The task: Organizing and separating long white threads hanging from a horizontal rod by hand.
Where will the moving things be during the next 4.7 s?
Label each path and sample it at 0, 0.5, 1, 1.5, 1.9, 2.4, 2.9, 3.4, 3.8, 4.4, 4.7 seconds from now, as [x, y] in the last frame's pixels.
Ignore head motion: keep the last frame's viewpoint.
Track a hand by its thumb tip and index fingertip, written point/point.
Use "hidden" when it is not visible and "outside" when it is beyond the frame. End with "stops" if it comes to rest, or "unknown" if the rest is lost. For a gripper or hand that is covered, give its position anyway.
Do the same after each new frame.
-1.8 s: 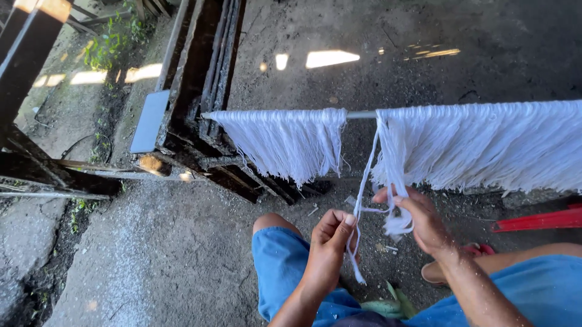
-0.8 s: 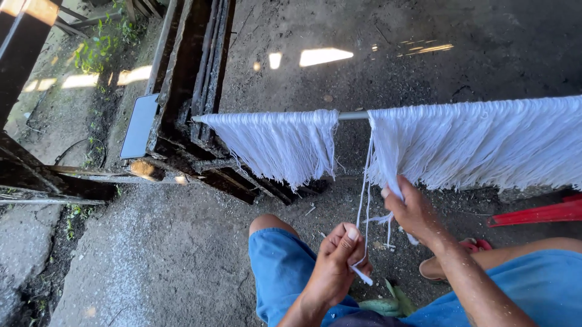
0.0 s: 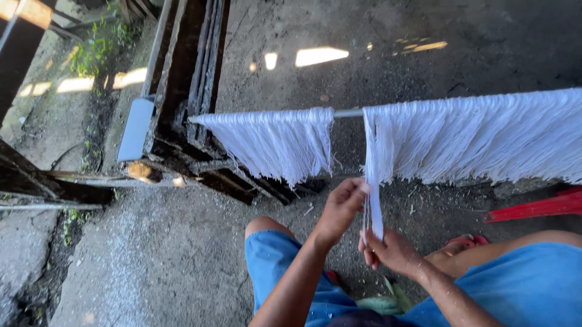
bunch of long white threads: [374, 171] [377, 170] [380, 167] [381, 165] [375, 164] [373, 167] [374, 170] [367, 166] [372, 170] [374, 172] [379, 155]
left hand: [366, 188]/[372, 189] [376, 197]/[376, 198] [378, 195]/[374, 200] [376, 179]/[375, 184] [358, 196]/[358, 203] [358, 196]/[364, 196] [381, 187]/[376, 198] [359, 191]/[359, 190] [373, 198]/[365, 199] [377, 215]/[380, 217] [356, 215]/[354, 204]
right hand: [363, 229]/[363, 254] [380, 187]/[378, 188] [374, 183]/[375, 188] [385, 185]/[384, 183] [394, 180]/[387, 184] [375, 212]/[370, 222] [394, 190]/[389, 190] [394, 187]/[394, 190] [376, 203]/[373, 191] [385, 196]/[387, 199] [373, 239]/[374, 248]

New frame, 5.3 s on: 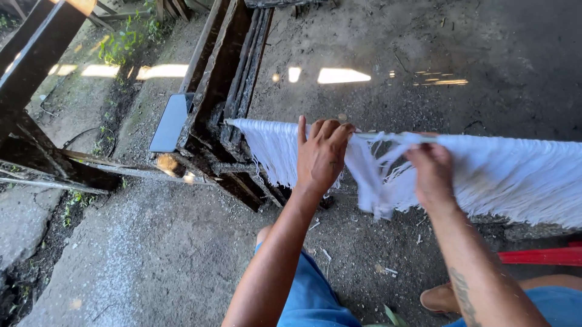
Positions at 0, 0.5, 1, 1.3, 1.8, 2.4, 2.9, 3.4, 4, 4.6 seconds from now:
bunch of long white threads: [373, 173] [372, 179] [372, 166] [375, 175] [377, 184] [369, 178] [405, 197] [413, 191] [409, 196] [408, 196]
left hand: [348, 135]/[351, 129] [352, 152]/[350, 131] [367, 172]/[346, 151] [394, 195]/[379, 178] [396, 211]/[388, 204] [341, 203]/[319, 186] [406, 213]/[404, 207] [351, 194]/[356, 190] [400, 219]/[394, 223] [386, 214]/[389, 217]
right hand: [412, 146]/[416, 140] [392, 153]/[388, 153] [386, 177]/[385, 184] [389, 192]/[383, 202] [398, 167]/[400, 178] [394, 221]/[382, 227] [406, 211]/[405, 206] [441, 205]/[437, 212] [404, 217]/[402, 217] [402, 212]/[387, 208]

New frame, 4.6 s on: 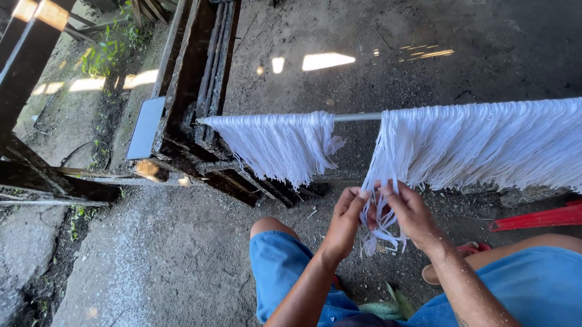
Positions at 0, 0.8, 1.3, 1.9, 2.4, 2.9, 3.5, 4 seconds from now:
bunch of long white threads: [386, 173] [377, 174] [381, 174] [384, 171] [384, 170] [383, 170] [377, 174] [373, 167]
left hand: [365, 192]/[369, 195] [374, 195]/[383, 201] [383, 195]/[376, 195] [384, 199]/[373, 200] [372, 194]/[371, 200] [382, 188]/[379, 196] [367, 185]/[372, 188] [370, 186]/[381, 194]
right hand: [379, 189]/[367, 187] [379, 156]/[379, 164] [368, 213]/[365, 227] [381, 186]/[386, 189] [377, 186]/[379, 187] [379, 204]/[381, 200] [389, 188]/[388, 190] [363, 189]/[372, 194]

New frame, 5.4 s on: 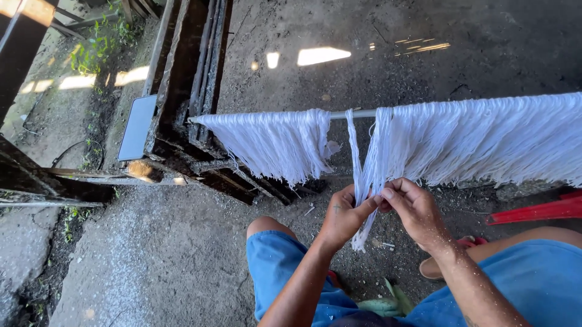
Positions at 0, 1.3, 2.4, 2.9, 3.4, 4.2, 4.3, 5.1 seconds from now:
bunch of long white threads: [371, 171] [371, 170] [359, 175] [365, 174] [377, 169] [355, 173] [354, 174] [351, 166]
left hand: [384, 197]/[376, 201] [378, 193]/[374, 192] [370, 208]/[372, 205] [376, 206]/[376, 202] [381, 184]/[379, 193] [365, 183]/[374, 183] [368, 189]/[374, 190] [349, 195]/[346, 194]
right hand: [385, 190]/[381, 194] [396, 186]/[395, 187] [388, 184]/[385, 198] [389, 194]/[383, 195] [385, 192]/[384, 198] [404, 193]/[392, 182] [405, 189]/[383, 181] [351, 185]/[351, 182]

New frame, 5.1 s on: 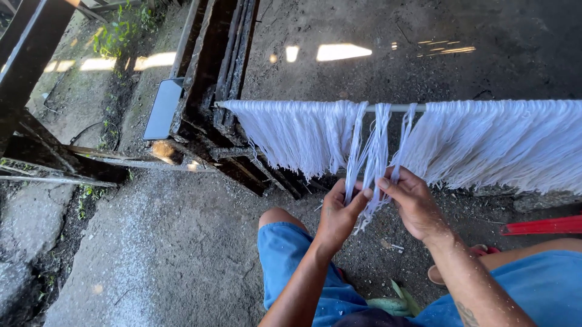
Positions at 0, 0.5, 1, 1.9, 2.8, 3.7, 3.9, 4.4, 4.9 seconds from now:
bunch of long white threads: [375, 162] [372, 164] [369, 165] [381, 164] [397, 163] [347, 133] [359, 145] [383, 157] [390, 168]
left hand: [371, 191]/[367, 190] [363, 192]/[364, 193] [352, 186]/[352, 186] [352, 183]/[354, 188] [361, 217]/[364, 230] [343, 113]/[349, 100] [337, 112]/[341, 103] [363, 146]/[334, 128] [343, 163]/[330, 154]
right hand: [374, 181]/[374, 178] [400, 177]/[396, 170] [405, 176]/[408, 180] [379, 178]/[381, 174] [390, 177]/[386, 184] [353, 125]/[357, 116] [400, 114]/[388, 111] [371, 176]/[365, 182] [388, 194]/[380, 209]

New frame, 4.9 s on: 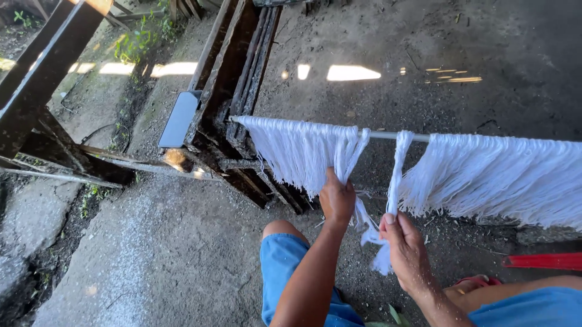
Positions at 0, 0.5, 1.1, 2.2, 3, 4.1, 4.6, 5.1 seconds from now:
left hand: [347, 182]/[335, 173] [377, 188]/[374, 188] [396, 201]/[391, 200] [379, 211]/[375, 209] [388, 212]/[398, 227] [402, 212]/[394, 213] [388, 217]/[387, 218] [389, 228]/[390, 229]
right hand: [390, 216]/[382, 231] [393, 228]/[379, 232] [400, 192]/[396, 193] [386, 207]/[386, 211] [392, 199]/[393, 214] [403, 210]/[390, 206] [410, 214]/[399, 212] [393, 222]/[391, 227]

